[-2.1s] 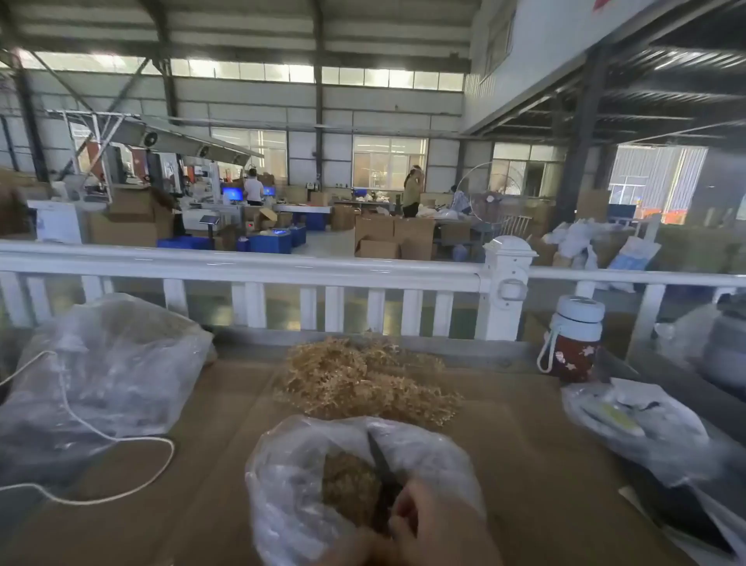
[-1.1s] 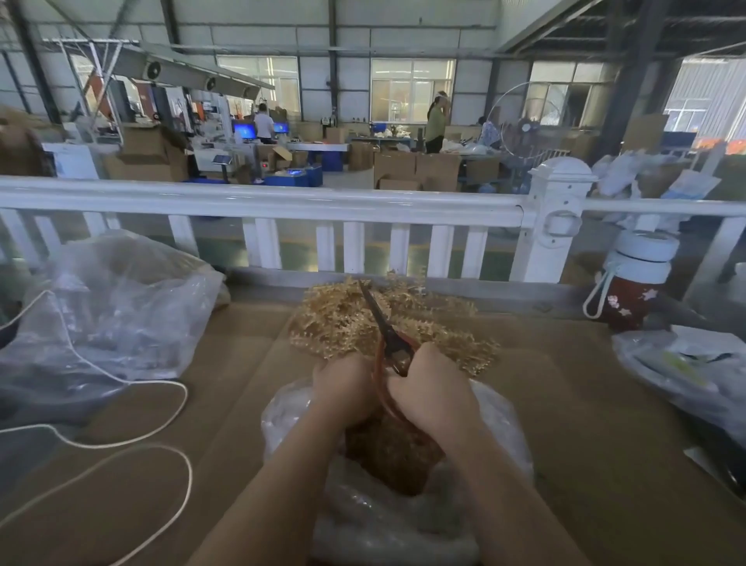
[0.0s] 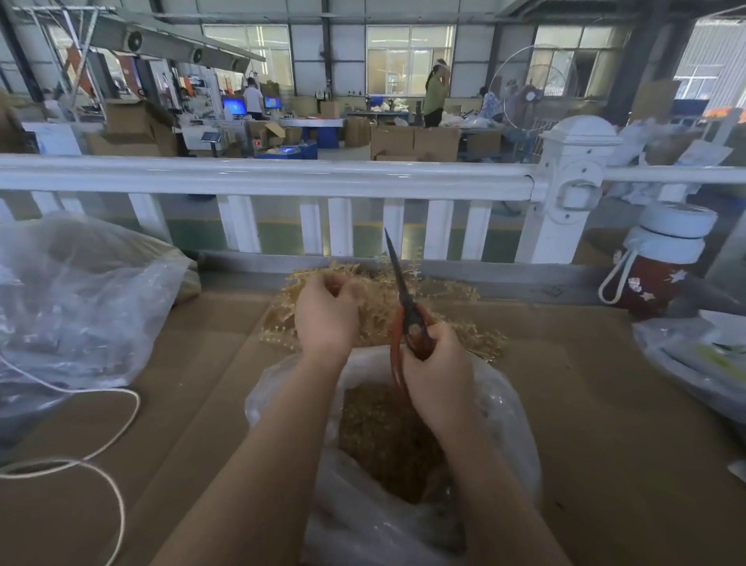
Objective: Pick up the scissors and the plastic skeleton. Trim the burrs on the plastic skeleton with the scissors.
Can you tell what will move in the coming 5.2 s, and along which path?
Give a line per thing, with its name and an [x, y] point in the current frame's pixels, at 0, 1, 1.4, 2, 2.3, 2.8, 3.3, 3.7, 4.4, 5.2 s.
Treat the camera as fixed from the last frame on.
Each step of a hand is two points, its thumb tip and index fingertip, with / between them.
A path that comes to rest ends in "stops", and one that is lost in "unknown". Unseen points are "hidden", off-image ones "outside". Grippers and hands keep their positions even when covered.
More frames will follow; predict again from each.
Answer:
red-handled scissors: [411, 317] [437, 304] [449, 309] [451, 311] [449, 314] [450, 311] [464, 309] [443, 305] [440, 308] [424, 306]
golden plastic skeleton: [361, 289] [395, 288] [398, 304] [383, 312] [378, 310] [379, 315] [387, 304] [374, 300] [374, 306] [367, 307]
left hand: [348, 277]/[348, 280] [368, 311]/[358, 308] [362, 315]/[355, 317] [343, 311]/[345, 317] [338, 314]/[342, 322] [363, 316]/[362, 325] [389, 322]/[406, 331] [382, 330]/[382, 327] [393, 337]/[363, 315] [392, 345]/[393, 336]
right hand: [396, 340]/[409, 339] [412, 311]/[409, 324] [427, 309]/[421, 324] [447, 304]/[425, 330] [445, 307]/[423, 333] [418, 334]/[419, 330] [418, 324]/[420, 316] [397, 328]/[403, 319] [394, 339]/[404, 330] [393, 337]/[403, 334]

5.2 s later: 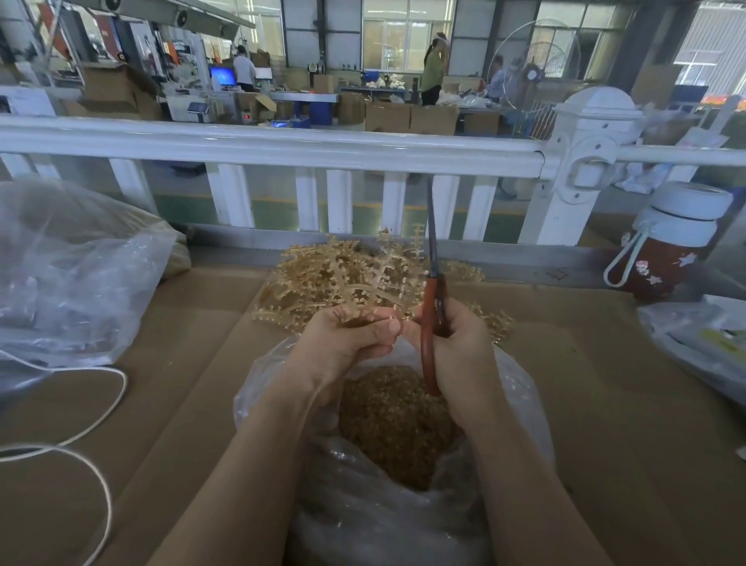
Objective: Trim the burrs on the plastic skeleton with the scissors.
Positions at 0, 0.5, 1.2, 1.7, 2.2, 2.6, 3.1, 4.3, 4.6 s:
red-handled scissors: [434, 286] [434, 290] [402, 318] [400, 321] [400, 323] [401, 325] [399, 324] [403, 320] [404, 320]
golden plastic skeleton: [373, 286] [372, 285] [320, 265] [312, 266] [317, 264] [320, 264] [324, 263] [333, 269] [335, 269]
left hand: [400, 326]/[400, 317] [388, 314]/[395, 314] [355, 292]/[352, 287] [354, 296]/[349, 284] [351, 297]/[345, 288] [352, 297]/[352, 287] [351, 295]/[354, 289] [365, 301]/[365, 295] [361, 295]/[362, 287]
right hand: [400, 319]/[410, 315] [393, 318]/[413, 314] [367, 362]/[413, 338] [368, 363]/[413, 336] [373, 355]/[415, 340] [371, 354]/[419, 346] [371, 353]/[421, 350] [378, 344]/[425, 345] [375, 347]/[418, 339]

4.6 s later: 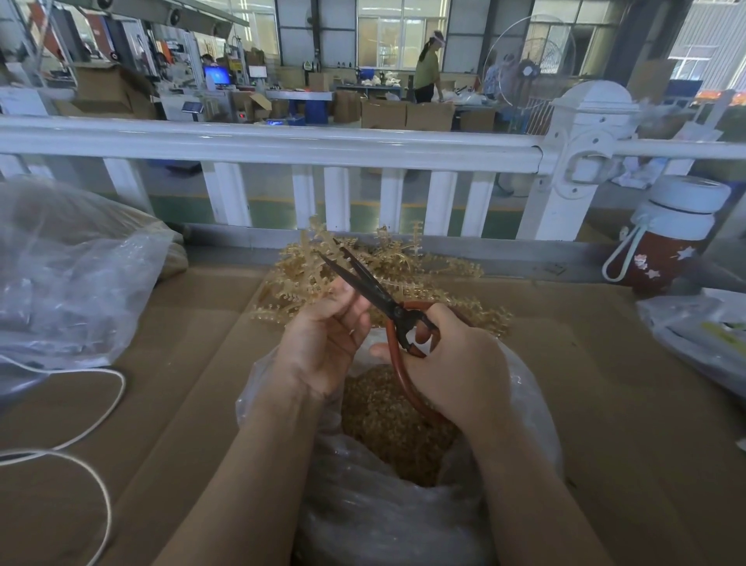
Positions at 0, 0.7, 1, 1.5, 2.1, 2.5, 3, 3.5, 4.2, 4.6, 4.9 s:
red-handled scissors: [400, 315] [414, 299] [428, 293] [436, 294] [417, 299] [403, 305] [401, 320] stops
golden plastic skeleton: [331, 265] [373, 280] [376, 289] [383, 312] [372, 310] [366, 311] [354, 312] [346, 309] stops
left hand: [357, 291]/[358, 282] [395, 320]/[401, 316] [382, 307]/[363, 283] [387, 320]/[392, 303] [393, 307]/[395, 315] [390, 299]/[397, 306] [358, 291]/[370, 302] [350, 289]/[361, 300] [348, 299]/[357, 311] stops
right hand: [372, 342]/[414, 333] [391, 315]/[387, 321] [404, 321]/[404, 327] [408, 317]/[407, 327] [394, 324]/[395, 335] [383, 319]/[396, 338] [371, 349]/[404, 326] [374, 352]/[408, 332] [370, 355]/[411, 341] [375, 353]/[412, 340] [375, 352]/[414, 340]

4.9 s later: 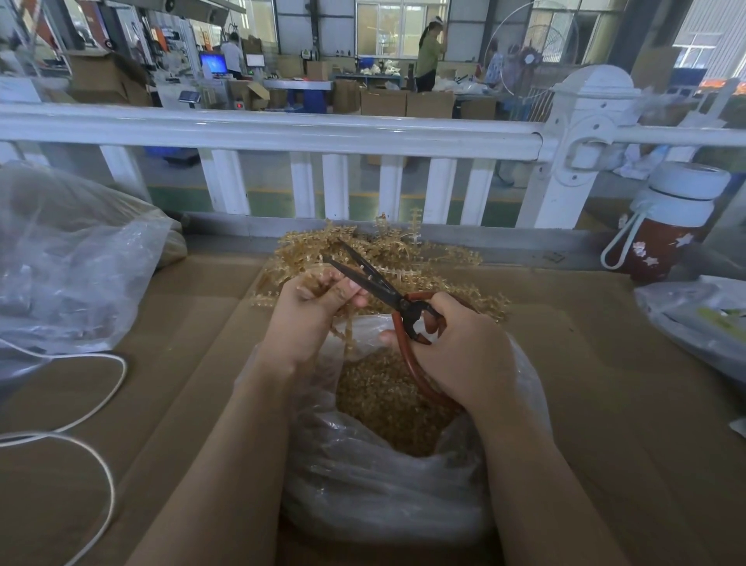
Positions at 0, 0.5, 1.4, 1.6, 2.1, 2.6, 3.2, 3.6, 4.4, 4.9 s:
left hand: [354, 284]/[360, 295] [359, 282]/[362, 293] [366, 295]/[370, 298] [358, 287]/[361, 290] [362, 292]/[363, 292] [360, 292]/[362, 289] [361, 288]/[365, 282] [364, 297]/[368, 292] [369, 296]/[374, 293] [360, 285]/[370, 298]

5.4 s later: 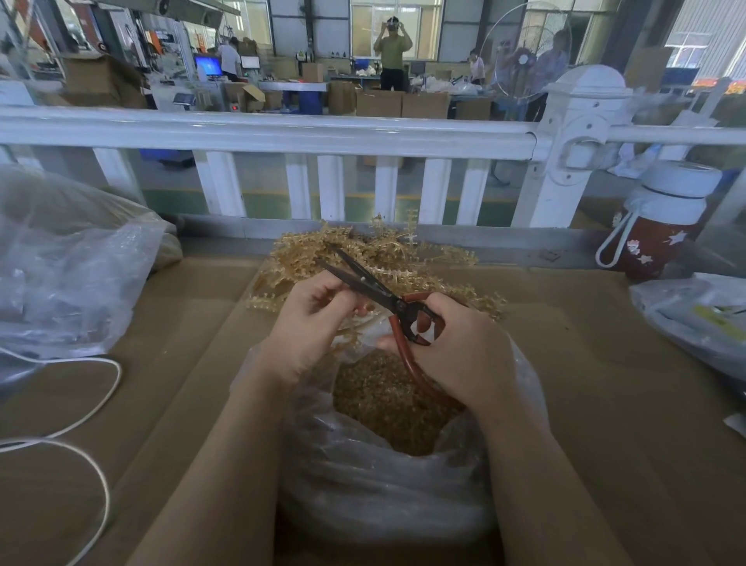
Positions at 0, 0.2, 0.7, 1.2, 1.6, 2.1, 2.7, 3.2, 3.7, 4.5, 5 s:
red-handled scissors: [403, 310] [404, 311] [404, 311] [409, 296] [413, 290] [439, 272] [423, 276] [437, 277] [447, 276] stops
golden plastic skeleton: [349, 313] [349, 313] [350, 313] [353, 310] [371, 309] [385, 321] [384, 276] [391, 277] [394, 274] [385, 267] [388, 262]
left hand: [357, 291]/[374, 300] [356, 289]/[374, 300] [351, 289]/[364, 301] [352, 277]/[372, 288] [358, 275]/[376, 286] [358, 275]/[375, 286] [377, 299]/[375, 296] [397, 321]/[380, 281] [385, 306]/[371, 264] [411, 305]/[410, 306] [406, 297]/[408, 307]
right hand: [375, 338]/[408, 324] [376, 335]/[416, 326] [374, 335]/[417, 325] [381, 319]/[398, 319] [390, 313]/[400, 317] [407, 297]/[406, 313] [391, 308]/[397, 316] [400, 305]/[404, 319] [408, 295]/[417, 319] [408, 286]/[407, 299] [405, 283]/[406, 306]

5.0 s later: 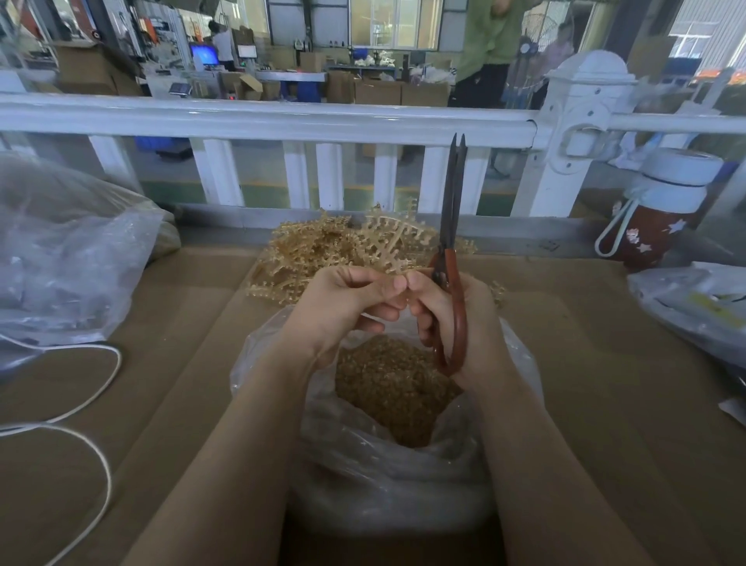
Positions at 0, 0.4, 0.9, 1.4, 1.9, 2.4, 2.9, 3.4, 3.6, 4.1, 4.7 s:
red-handled scissors: [448, 256] [399, 276] [404, 285] [405, 284] [403, 287] [404, 286] [405, 285] [407, 283] [407, 284] [402, 277] [419, 265]
golden plastic skeleton: [390, 247] [351, 227] [354, 230] [357, 221] [353, 222] [352, 220] [350, 225] [355, 223] [356, 222] [382, 247] [394, 256]
left hand: [408, 282]/[410, 292] [369, 259]/[372, 269] [356, 261]/[361, 268] [367, 259]/[371, 264] [354, 257]/[371, 260] [353, 251]/[358, 250] [360, 255]/[367, 251] [360, 254]/[368, 250] [359, 253]/[365, 250] [379, 274]/[381, 274] [390, 277]/[398, 277]
right hand: [407, 268]/[408, 291] [375, 309]/[391, 297] [377, 313]/[409, 295] [378, 310]/[409, 294] [376, 312]/[404, 299] [375, 313]/[405, 299] [373, 313]/[411, 301] [379, 304]/[417, 298] [378, 305]/[420, 303] [379, 297]/[393, 298] [397, 291]/[392, 300]

